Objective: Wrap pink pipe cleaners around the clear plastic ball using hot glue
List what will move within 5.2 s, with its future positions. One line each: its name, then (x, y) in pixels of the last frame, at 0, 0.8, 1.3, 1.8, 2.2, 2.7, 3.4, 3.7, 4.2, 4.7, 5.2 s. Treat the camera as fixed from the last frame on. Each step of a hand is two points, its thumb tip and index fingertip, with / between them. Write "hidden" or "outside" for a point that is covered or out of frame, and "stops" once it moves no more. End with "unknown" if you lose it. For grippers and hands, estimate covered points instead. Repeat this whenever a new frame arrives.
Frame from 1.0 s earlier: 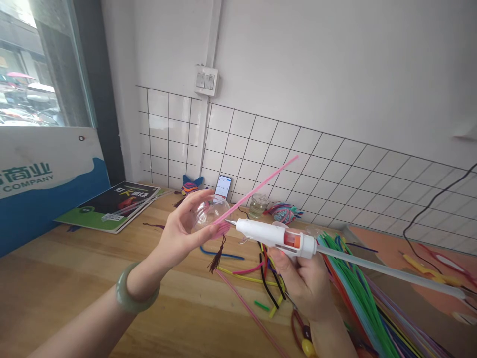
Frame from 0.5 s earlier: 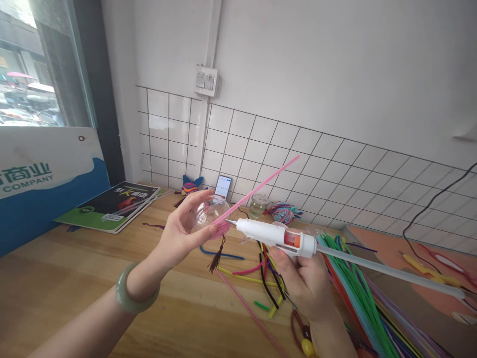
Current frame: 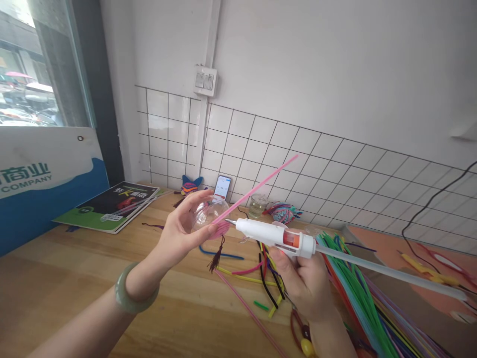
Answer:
white hot glue gun: (274, 237) (273, 237) (273, 237) (274, 237) (274, 237) (280, 233) (229, 278) (207, 298) (213, 299) stops
clear plastic ball with pink coil and tassel: (212, 216) (213, 216) (212, 216) (213, 216) (213, 216) (212, 216) (208, 213) (213, 219) (226, 242) (228, 240) (227, 237)
pink pipe cleaner: (256, 188) (256, 188) (256, 189) (256, 189) (256, 188) (253, 186) (232, 176) (245, 187) (252, 237) (247, 236) (245, 236)
left hand: (217, 225)/(213, 193) (217, 224)/(213, 192) (216, 224)/(213, 193) (217, 224)/(213, 193) (217, 225)/(213, 193) (216, 222)/(212, 192) (208, 206)/(207, 191) (215, 215)/(215, 198) (233, 244)/(234, 218) (229, 236)/(233, 215) (226, 231)/(230, 212)
right hand: (272, 249)/(269, 241) (271, 249)/(269, 241) (270, 250)/(268, 240) (272, 248)/(269, 242) (273, 248)/(269, 241) (277, 241)/(273, 252) (231, 284)/(234, 284) (216, 298)/(227, 302) (263, 241)/(253, 235) (262, 242)/(247, 238) (256, 247)/(240, 241)

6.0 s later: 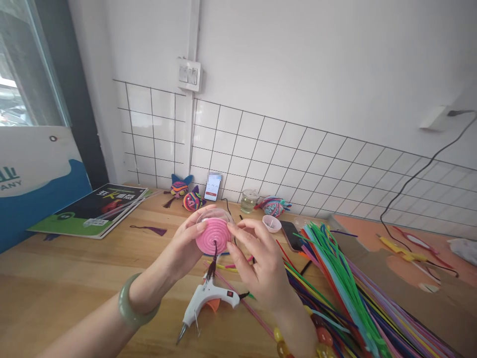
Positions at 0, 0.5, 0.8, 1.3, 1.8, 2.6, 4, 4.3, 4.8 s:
clear plastic ball with pink coil and tassel: (214, 231) (215, 231) (222, 234) (223, 239) (220, 242) (217, 242) (213, 233) stops
pink pipe cleaner: (227, 227) (224, 223) (229, 224) (226, 231) (223, 236) (221, 234) (229, 230) stops
left hand: (208, 220)/(218, 208) (208, 222)/(211, 209) (213, 225)/(214, 204) (221, 225)/(222, 221) (220, 226)/(223, 222) (220, 228)/(223, 220) (214, 223)/(218, 215) stops
right hand: (234, 244)/(225, 227) (218, 255)/(227, 221) (214, 253)/(232, 219) (222, 254)/(223, 229) (221, 255)/(218, 231) (218, 257)/(217, 231) (239, 235)/(227, 233) stops

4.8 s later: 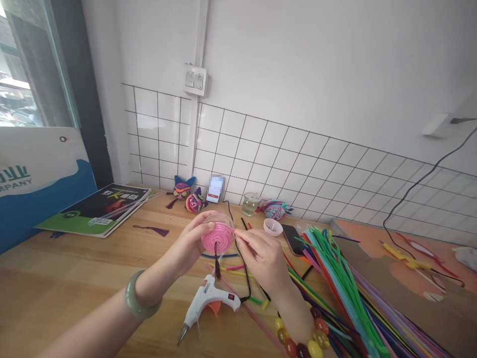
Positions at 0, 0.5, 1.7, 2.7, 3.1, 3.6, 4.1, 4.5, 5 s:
clear plastic ball with pink coil and tassel: (217, 234) (216, 233) (216, 230) (221, 228) (226, 225) (224, 226) (220, 231) stops
pink pipe cleaner: (233, 231) (230, 230) (227, 226) (230, 223) (233, 221) (233, 221) (225, 226) (223, 227) (223, 230)
right hand: (241, 237)/(231, 235) (238, 240)/(228, 233) (225, 246)/(225, 227) (230, 242)/(229, 222) (234, 240)/(233, 217) (233, 240)/(233, 216) (228, 245)/(224, 220) (227, 246)/(222, 223) (227, 248)/(219, 225)

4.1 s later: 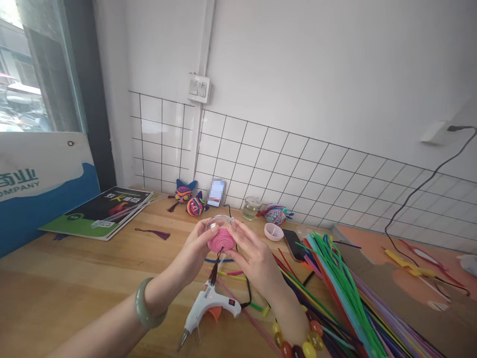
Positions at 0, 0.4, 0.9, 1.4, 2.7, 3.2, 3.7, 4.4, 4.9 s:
white hot glue gun: (206, 300) (206, 300) (206, 300) (206, 300) (206, 301) (211, 277) (255, 224) (250, 232) (250, 231)
clear plastic ball with pink coil and tassel: (221, 235) (220, 236) (220, 238) (220, 238) (209, 222) (202, 214) (197, 211) stops
pink pipe cleaner: (227, 230) (225, 231) (224, 234) (224, 234) (229, 211) (220, 202) (218, 199) (223, 202) (225, 204)
left hand: (218, 226)/(220, 222) (218, 225)/(218, 218) (220, 229)/(222, 222) (221, 230)/(222, 222) (209, 215)/(212, 207) (200, 207)/(204, 199) (200, 204)/(197, 194) (204, 210)/(191, 191) (206, 211)/(193, 192)
right hand: (229, 248)/(226, 224) (228, 249)/(223, 226) (228, 251)/(221, 229) (229, 252)/(222, 228) (222, 321)/(233, 302) (221, 294)/(217, 284) (258, 232)/(247, 237) (251, 244)/(247, 242) (251, 244)/(246, 242)

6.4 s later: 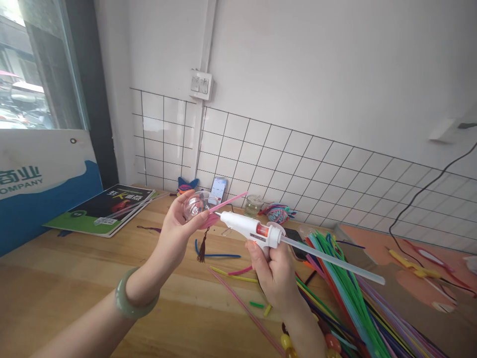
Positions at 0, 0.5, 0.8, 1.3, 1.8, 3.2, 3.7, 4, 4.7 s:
white hot glue gun: (250, 229) (251, 229) (252, 229) (261, 223) (229, 262) (210, 293) stops
clear plastic ball with pink coil and tassel: (198, 209) (198, 209) (198, 208) (197, 209) (199, 210) (221, 234) stops
pink pipe cleaner: (227, 202) (228, 201) (228, 202) (225, 199) (221, 197) (233, 233) (234, 233) (233, 233) (230, 228)
left hand: (209, 211)/(197, 191) (209, 211)/(198, 191) (210, 210)/(198, 191) (205, 207)/(196, 191) (204, 204)/(200, 195) (227, 229)/(221, 216) (226, 229)/(221, 215) (228, 228)/(223, 216) (223, 223)/(224, 214)
right hand: (252, 241)/(250, 239) (253, 242)/(250, 235) (252, 241)/(251, 238) (262, 233)/(258, 234) (236, 256)/(231, 265) (249, 237)/(234, 236) (249, 238)/(232, 237) (248, 240)/(231, 236) (242, 242)/(230, 227)

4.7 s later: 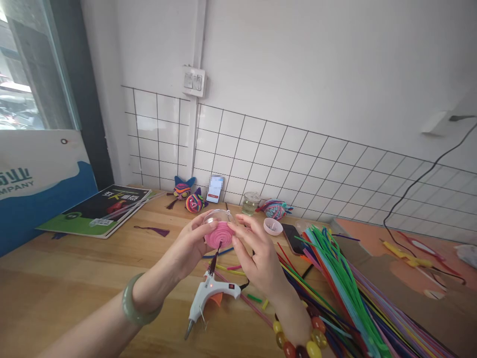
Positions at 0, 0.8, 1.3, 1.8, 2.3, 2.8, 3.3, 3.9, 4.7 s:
clear plastic ball with pink coil and tassel: (219, 229) (224, 227) (225, 236) (221, 238) (219, 239) (219, 240) (219, 240) (220, 240) (221, 237)
pink pipe cleaner: (226, 225) (229, 220) (228, 228) (224, 234) (223, 234) (227, 234) (230, 228) stops
left hand: (218, 220)/(220, 212) (220, 220)/(226, 212) (220, 218)/(226, 225) (225, 228)/(229, 228) (225, 229)/(222, 225) (225, 231)/(222, 227) (221, 227)/(229, 227) (220, 224)/(232, 228) (220, 223)/(229, 222)
right hand: (238, 238)/(225, 224) (232, 239)/(230, 222) (233, 245)/(227, 228) (231, 249)/(220, 231) (228, 250)/(219, 231) (228, 251)/(223, 223) (239, 236)/(231, 223) (246, 232)/(235, 232) (245, 232)/(234, 227)

